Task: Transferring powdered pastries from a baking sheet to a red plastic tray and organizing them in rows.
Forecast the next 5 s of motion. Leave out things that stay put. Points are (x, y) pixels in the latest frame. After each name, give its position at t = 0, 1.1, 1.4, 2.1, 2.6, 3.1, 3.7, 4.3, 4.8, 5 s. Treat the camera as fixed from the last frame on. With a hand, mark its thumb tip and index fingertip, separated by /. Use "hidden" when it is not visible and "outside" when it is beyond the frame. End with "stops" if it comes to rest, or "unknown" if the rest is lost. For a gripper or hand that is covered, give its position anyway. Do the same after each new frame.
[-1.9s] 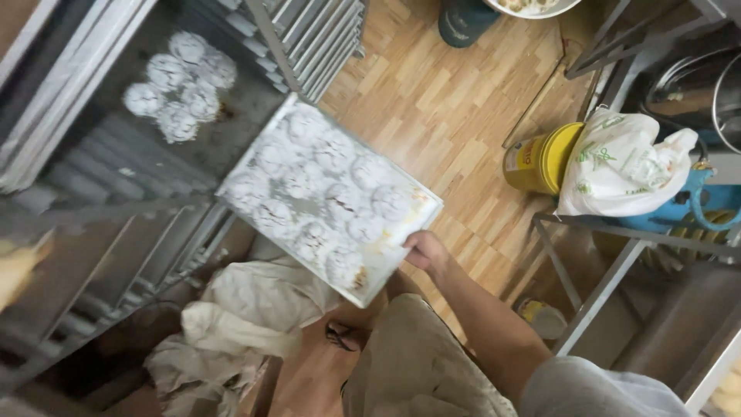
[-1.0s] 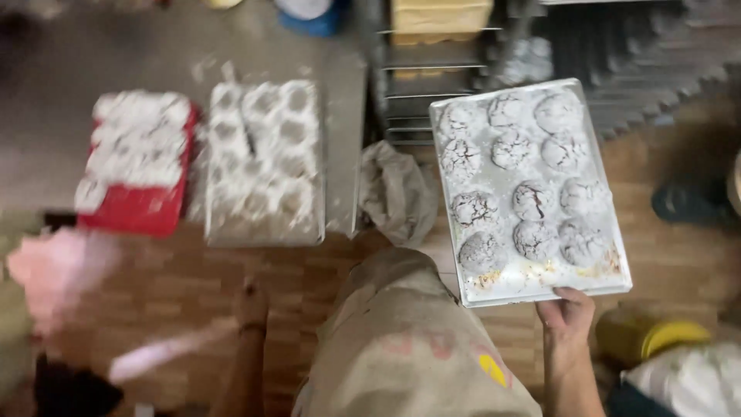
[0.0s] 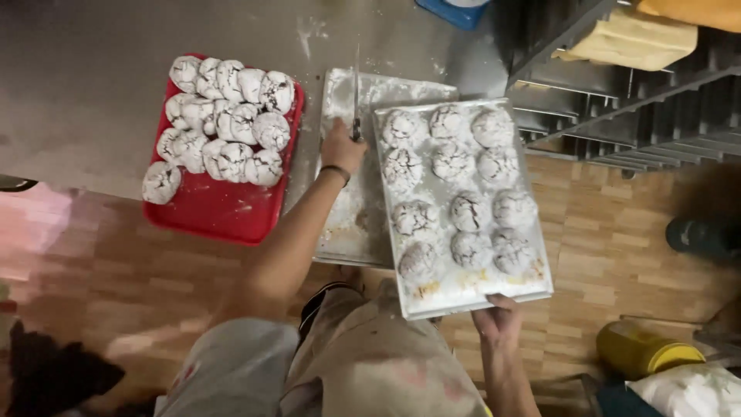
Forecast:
metal baking sheet: (461, 206) (391, 173) stops
black-handled knife: (355, 102) (376, 274) (411, 283) (373, 259) (372, 268) (382, 275) (372, 265) (364, 275) (386, 313) (401, 277)
powdered crinkle cookie: (419, 262) (350, 212) (350, 212) (350, 212) (350, 212) (350, 212) (350, 212) (353, 227) (340, 224) (340, 224)
powdered crinkle cookie: (471, 249) (395, 210) stops
powdered crinkle cookie: (512, 251) (419, 220) stops
powdered crinkle cookie: (416, 219) (351, 175) stops
powdered crinkle cookie: (470, 211) (394, 178) stops
powdered crinkle cookie: (514, 208) (435, 185) stops
powdered crinkle cookie: (402, 168) (349, 130) stops
powdered crinkle cookie: (453, 162) (396, 134) stops
powdered crinkle cookie: (498, 166) (437, 145) stops
powdered crinkle cookie: (403, 129) (357, 99) stops
powdered crinkle cookie: (449, 123) (401, 102) stops
powdered crinkle cookie: (492, 127) (444, 113) stops
left hand: (362, 140)/(345, 123) (377, 290)/(367, 261) (400, 300)/(389, 275) (325, 239)/(317, 202) (326, 238)/(317, 197) stops
right hand: (490, 295)/(497, 251) (407, 271)/(394, 265) (415, 281)/(417, 280) (372, 287)/(374, 288) (366, 308)/(373, 311) (387, 318)/(387, 312) (377, 281)/(376, 280) (379, 299)/(370, 308) (394, 342)/(386, 348) (398, 316)/(393, 319)

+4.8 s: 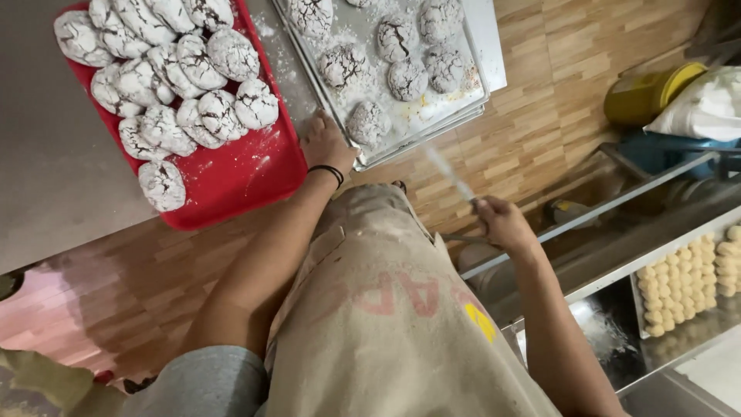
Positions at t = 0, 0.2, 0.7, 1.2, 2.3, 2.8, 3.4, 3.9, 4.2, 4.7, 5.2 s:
black-handled knife: (456, 182) (448, 143) (431, 137) (504, 128) (480, 75) (449, 47) (520, 82) (457, 31) (421, 7) (436, 3) outside
powdered crinkle cookie: (406, 80) (406, 80) (400, 83) (382, 89) stops
powdered crinkle cookie: (441, 20) (441, 20) (441, 20) (441, 20) (441, 20) (441, 20) (441, 20) (441, 20) (441, 20) (441, 20) (417, 25)
left hand: (359, 150)/(320, 112) (355, 151)/(318, 113) (356, 151)/(318, 113) (359, 152)/(319, 114) (346, 152)/(314, 119) (340, 151)/(313, 119) (344, 154)/(313, 121) (343, 153)/(314, 123) (340, 138)/(316, 121) (340, 141)/(315, 120) (353, 83)/(328, 39)
right hand: (478, 201)/(471, 211) (464, 179)/(459, 185) (453, 162)/(451, 168) (532, 160)/(526, 167) (510, 105)/(504, 110) (479, 48)/(472, 52) (568, 84)/(561, 88) (471, 21)/(467, 23) (439, 7)/(435, 9) outside (407, 50)/(420, 2)

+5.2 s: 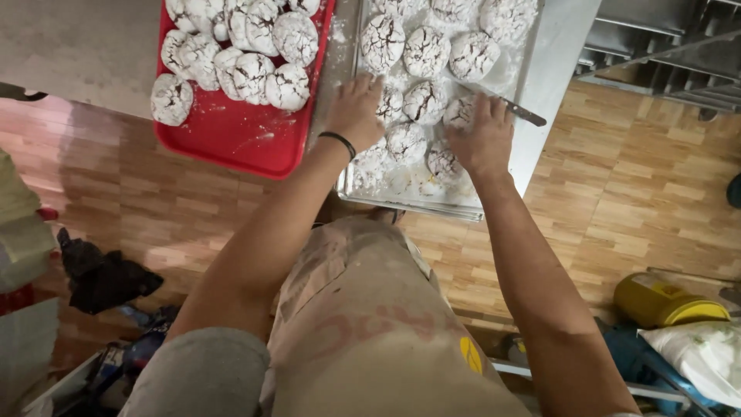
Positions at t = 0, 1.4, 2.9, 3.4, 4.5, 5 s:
powdered crinkle cookie: (369, 166) (369, 166) (369, 166) (370, 150) (241, 125) (241, 123)
powdered crinkle cookie: (443, 160) (443, 160) (443, 160) (445, 164) (266, 129) (273, 132)
powdered crinkle cookie: (383, 104) (197, 109) (185, 110) stops
powdered crinkle cookie: (462, 114) (196, 119) (218, 122) stops
left hand: (379, 123)/(382, 76) (201, 131)/(185, 85) (224, 149)/(211, 105) (360, 173)/(373, 137) (218, 145)/(221, 112) (221, 145)/(216, 105)
right hand: (442, 127)/(478, 96) (208, 137)/(224, 101) (287, 159)/(314, 132) (431, 187)/(463, 148) (254, 151)/(274, 115) (266, 155)/(285, 120)

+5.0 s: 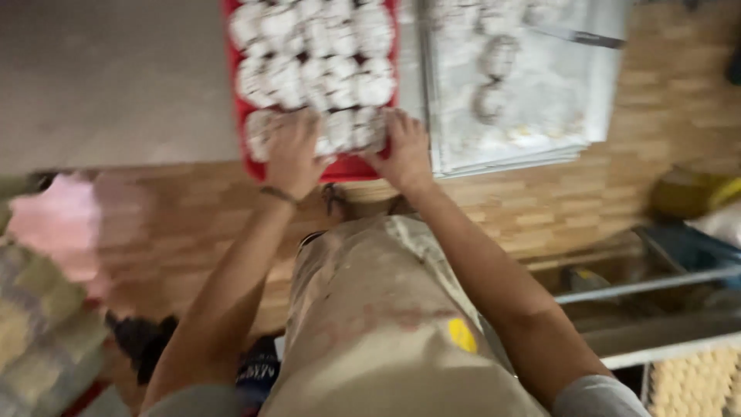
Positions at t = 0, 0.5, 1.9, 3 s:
powdered crinkle cookie: (491, 102) (495, 112) outside outside
powdered crinkle cookie: (499, 58) (499, 58) outside outside
powdered crinkle cookie: (499, 14) (499, 14) (499, 14) (517, 5)
left hand: (326, 157)/(319, 117) (478, 98)/(483, 54) (345, 2)/outside (465, 55)/outside
right hand: (368, 153)/(385, 112) (491, 138)/(516, 88) (343, 16)/outside (496, 38)/outside

